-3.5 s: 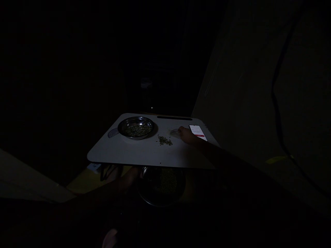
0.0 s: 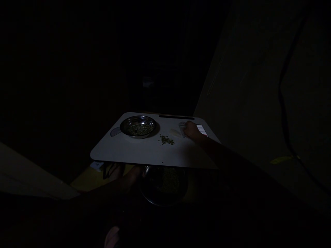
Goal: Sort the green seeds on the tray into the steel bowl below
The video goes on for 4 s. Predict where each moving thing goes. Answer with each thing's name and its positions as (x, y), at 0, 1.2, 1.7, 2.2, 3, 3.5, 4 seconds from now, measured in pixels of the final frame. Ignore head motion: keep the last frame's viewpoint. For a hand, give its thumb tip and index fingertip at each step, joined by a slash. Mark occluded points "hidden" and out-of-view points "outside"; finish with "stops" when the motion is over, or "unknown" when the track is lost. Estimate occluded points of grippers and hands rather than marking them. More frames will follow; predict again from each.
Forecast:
clear plastic scraper: (183, 128) (180, 139) (177, 139) (176, 139) stops
right hand: (184, 129)/(185, 126) (186, 138)/(183, 137) (184, 139)/(180, 138) (183, 139)/(179, 138) (181, 140)/(177, 138) stops

